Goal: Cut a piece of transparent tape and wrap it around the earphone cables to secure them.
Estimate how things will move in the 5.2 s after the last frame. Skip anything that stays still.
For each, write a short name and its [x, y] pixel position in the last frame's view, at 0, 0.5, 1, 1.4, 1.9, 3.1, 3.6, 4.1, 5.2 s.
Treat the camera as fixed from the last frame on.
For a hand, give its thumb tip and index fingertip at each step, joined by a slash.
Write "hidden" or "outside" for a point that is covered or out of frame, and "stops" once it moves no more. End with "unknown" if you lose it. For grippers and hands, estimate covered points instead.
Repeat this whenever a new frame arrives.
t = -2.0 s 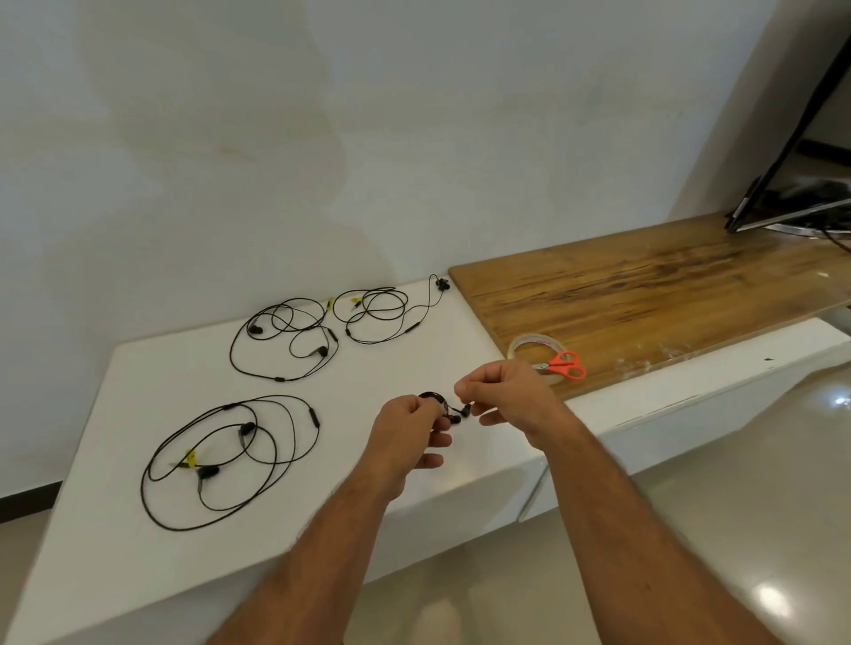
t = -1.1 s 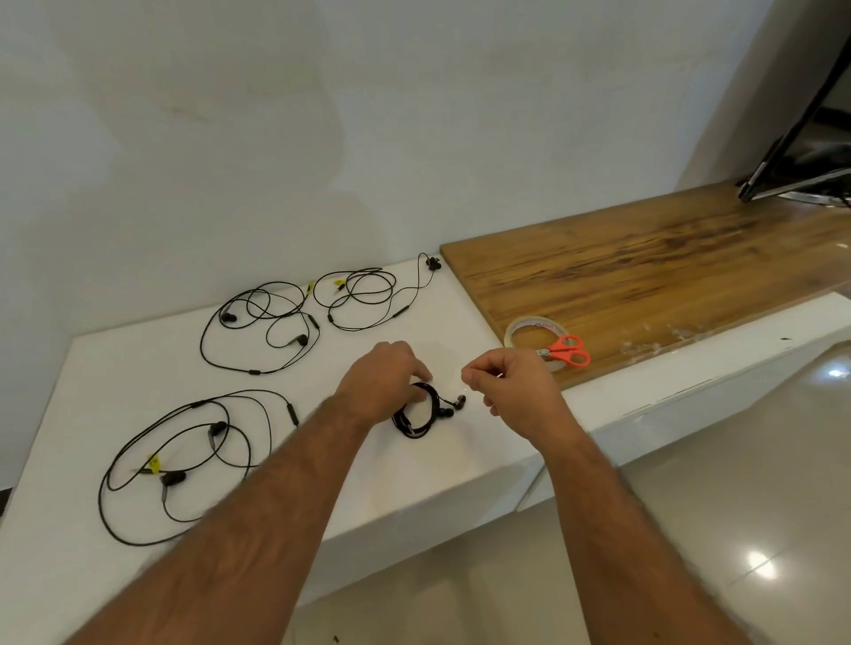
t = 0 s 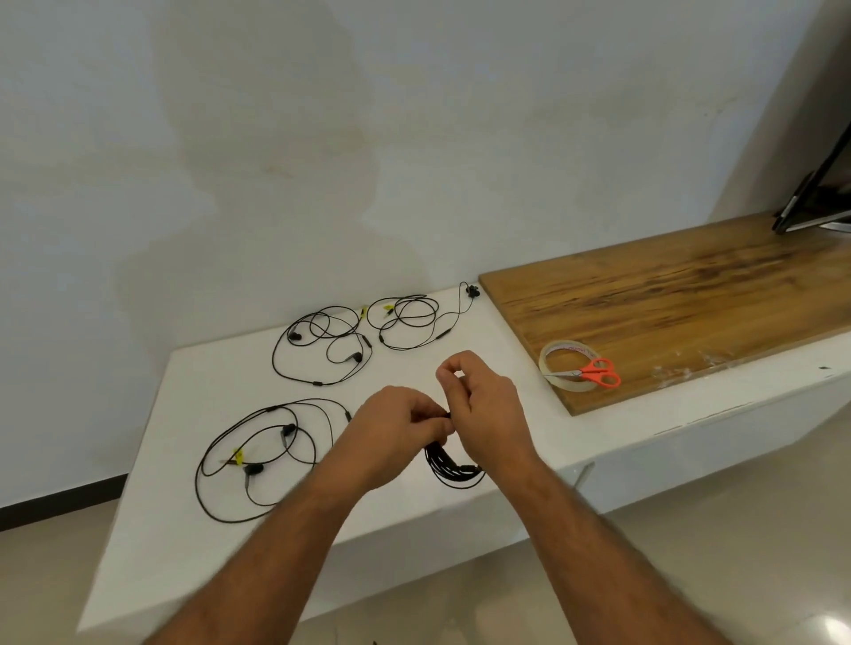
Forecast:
coiled black earphones: [452, 461] [438, 457] [419, 463] [403, 460] [400, 459] [407, 451] [420, 458] [437, 454] [447, 459]
piece of transparent tape: hidden hidden [441, 406] [411, 425] [411, 432] [415, 415] hidden hidden hidden
left hand: [452, 419]/[453, 428] [432, 410]/[441, 432] [413, 427]/[421, 446] [397, 416]/[403, 436] [396, 412]/[400, 441] [406, 400]/[399, 429] [415, 410]/[415, 438] [429, 408]/[425, 427] [438, 420]/[432, 424]
right hand: [443, 370]/[441, 379] [435, 367]/[430, 371] [444, 374]/[441, 381] [421, 432]/[416, 429] [420, 444]/[419, 451] [417, 414]/[418, 420] [429, 403]/[429, 408] [432, 412]/[432, 424] [440, 409]/[439, 413]

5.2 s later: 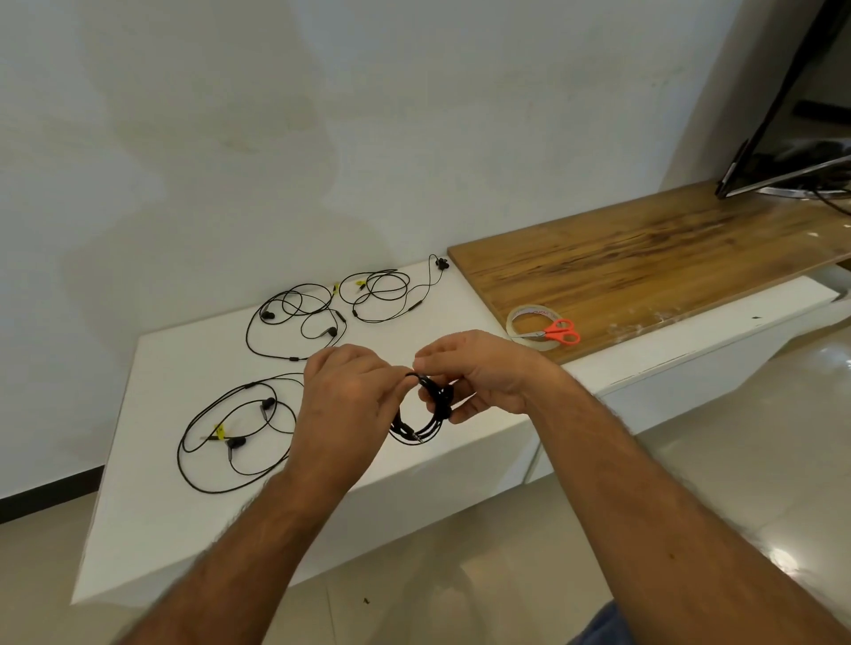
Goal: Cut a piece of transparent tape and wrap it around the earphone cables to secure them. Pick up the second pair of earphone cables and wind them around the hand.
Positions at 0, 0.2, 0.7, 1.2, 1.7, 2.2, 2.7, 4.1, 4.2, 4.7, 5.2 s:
coiled black earphones: [422, 411] [413, 397] [413, 417] [406, 418] [392, 409] [391, 424] [407, 426] [406, 431] [407, 432] [434, 396] [464, 376]
piece of transparent tape: hidden hidden [411, 388] [401, 385] [384, 379] [393, 390] hidden hidden hidden hidden hidden
left hand: [411, 375]/[406, 381] [401, 370]/[400, 380] [402, 372]/[408, 388] [391, 379]/[396, 403] [378, 375]/[388, 393] [389, 387]/[386, 409] [409, 391]/[414, 399] [417, 404]/[410, 406] [413, 411]/[409, 413] [395, 367]/[392, 354] [303, 371]/[302, 367]
right hand: [412, 367]/[412, 372] [411, 345]/[412, 354] [419, 387]/[409, 396] [414, 384]/[390, 373] [388, 389]/[386, 376] [403, 378]/[398, 385] [414, 404]/[413, 388] [412, 416]/[414, 417] [414, 418]/[416, 421] [441, 379]/[440, 383] [471, 352]/[489, 358]

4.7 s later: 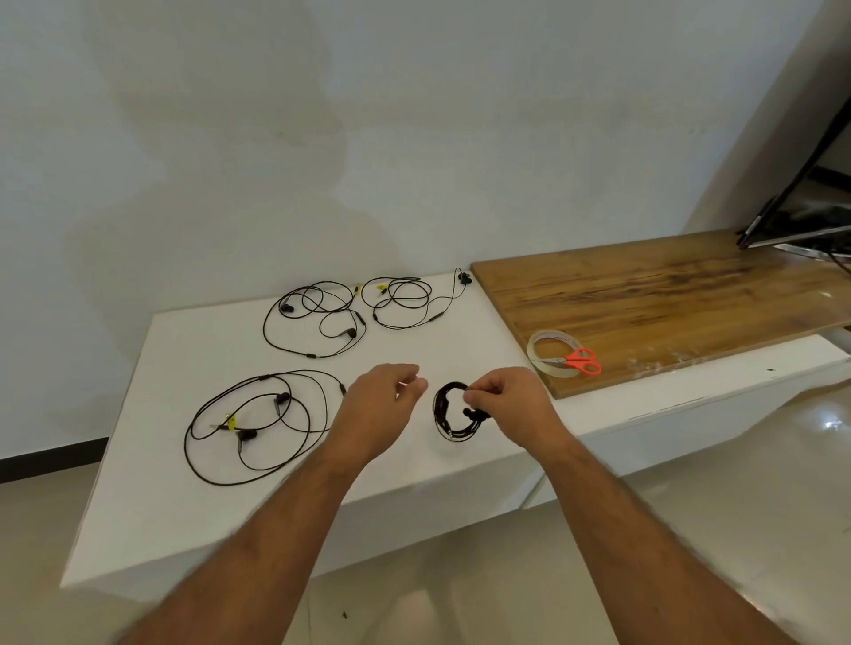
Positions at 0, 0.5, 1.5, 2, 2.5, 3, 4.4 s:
coiled black earphones: [457, 411] [483, 393] stops
black earphones with yellow tag: [257, 424] [257, 424] [245, 447] [306, 439] hidden hidden hidden
left hand: [423, 377]/[418, 364] [325, 370]/[323, 365] [254, 448]/[239, 442] [293, 444]/[286, 449] [84, 253]/[82, 287] unknown
right hand: [465, 395]/[464, 399] [492, 371]/[508, 379] [307, 426]/[309, 426] [345, 332]/[339, 326] outside outside unknown

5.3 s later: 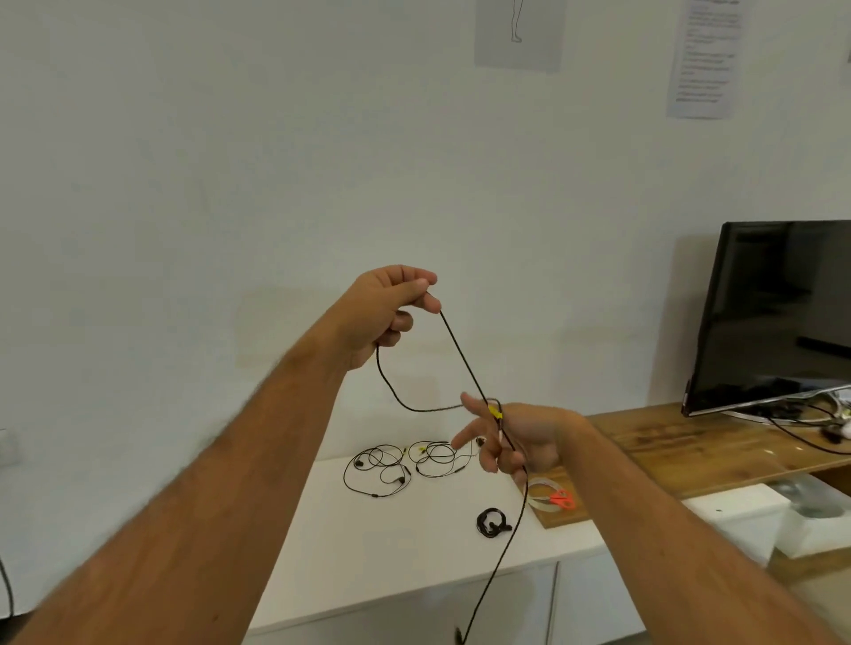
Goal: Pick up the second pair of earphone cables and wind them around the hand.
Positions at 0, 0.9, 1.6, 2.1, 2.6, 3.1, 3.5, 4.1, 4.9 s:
black earphones with yellow tag: [479, 392] [468, 314] [458, 366] [452, 424] [457, 422] [464, 424] [465, 435] [463, 431] [482, 358]
left hand: [421, 282]/[434, 283] [379, 347]/[392, 363] [426, 425]/[434, 462] [479, 489]/[496, 494] [454, 426]/[462, 431] [447, 368]/[453, 396] [411, 404]/[415, 404] [427, 324]/[465, 363] [428, 402]/[419, 426]
right hand: [457, 400]/[452, 451] [511, 288]/[505, 311] [458, 273]/[455, 304] [464, 257]/[483, 274] [463, 295]/[502, 312] [461, 362]/[505, 353] [464, 393]/[502, 383] [439, 335]/[461, 347] [546, 294]/[545, 347]

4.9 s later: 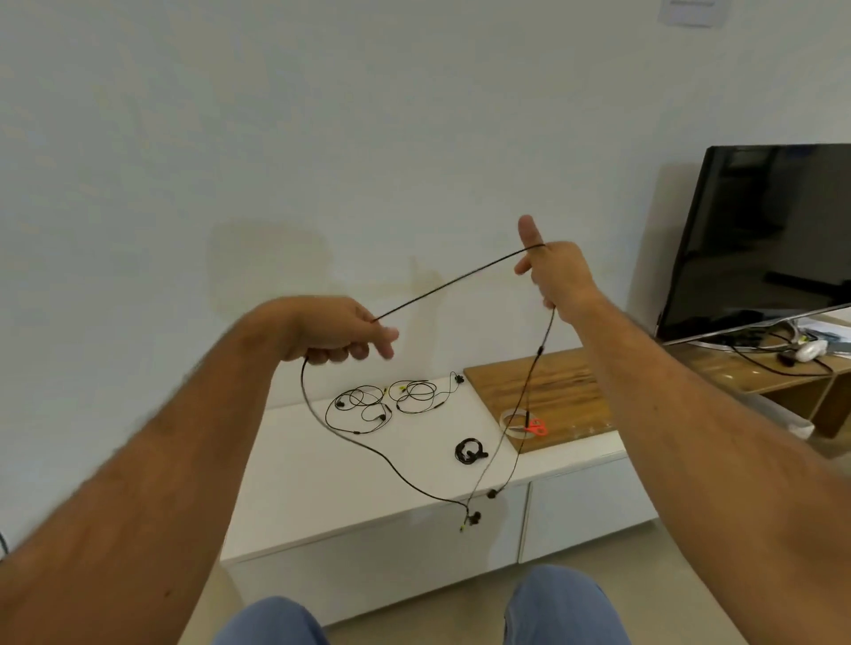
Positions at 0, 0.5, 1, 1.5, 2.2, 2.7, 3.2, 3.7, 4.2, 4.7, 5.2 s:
black earphones with yellow tag: [452, 286] [484, 278] [461, 263] [448, 275] [443, 386] [431, 333] [429, 364] [419, 292] [454, 344] [395, 327] [410, 307]
left hand: [397, 332]/[388, 357] [386, 460]/[375, 486] [374, 473]/[378, 482] [372, 410]/[378, 423] [420, 325]/[425, 343] [436, 296]/[442, 324] [420, 306]/[414, 322] [408, 308]/[430, 352] [422, 261]/[426, 280] [388, 264]/[418, 256] [404, 248]/[431, 314]
right hand: [520, 216]/[519, 275] [568, 97]/[562, 175] [492, 58]/[514, 138] [441, 203]/[468, 206] [491, 389]/[487, 374] [431, 328]/[431, 318] [413, 311]/[409, 301] [420, 261]/[423, 264] [422, 281]/[428, 291] [396, 340]/[394, 350] [422, 285]/[419, 286]

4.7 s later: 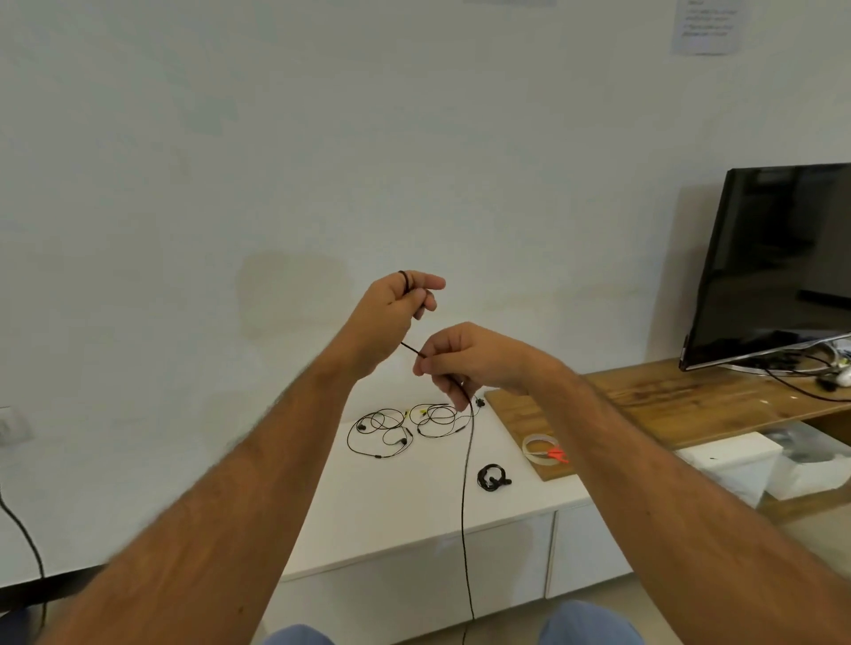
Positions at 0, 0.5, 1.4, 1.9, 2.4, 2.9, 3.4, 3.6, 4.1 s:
black earphones with yellow tag: [420, 355] [434, 336] [435, 344] [427, 342] [448, 343] [438, 342] [420, 346] [433, 359] [444, 353]
left hand: [413, 294]/[441, 287] [429, 280]/[456, 343] [443, 284]/[474, 294] [440, 301]/[465, 322] [445, 290]/[468, 345] [437, 282]/[473, 306] [418, 288]/[453, 318] [442, 292]/[486, 359] [453, 306]/[461, 347]
right hand: [421, 368]/[419, 377] [446, 315]/[443, 316] [429, 357]/[425, 371] [450, 360]/[445, 364] [457, 313]/[460, 309] [439, 376]/[436, 387] [457, 378]/[449, 380] [454, 343]/[445, 347] [463, 312]/[462, 304]

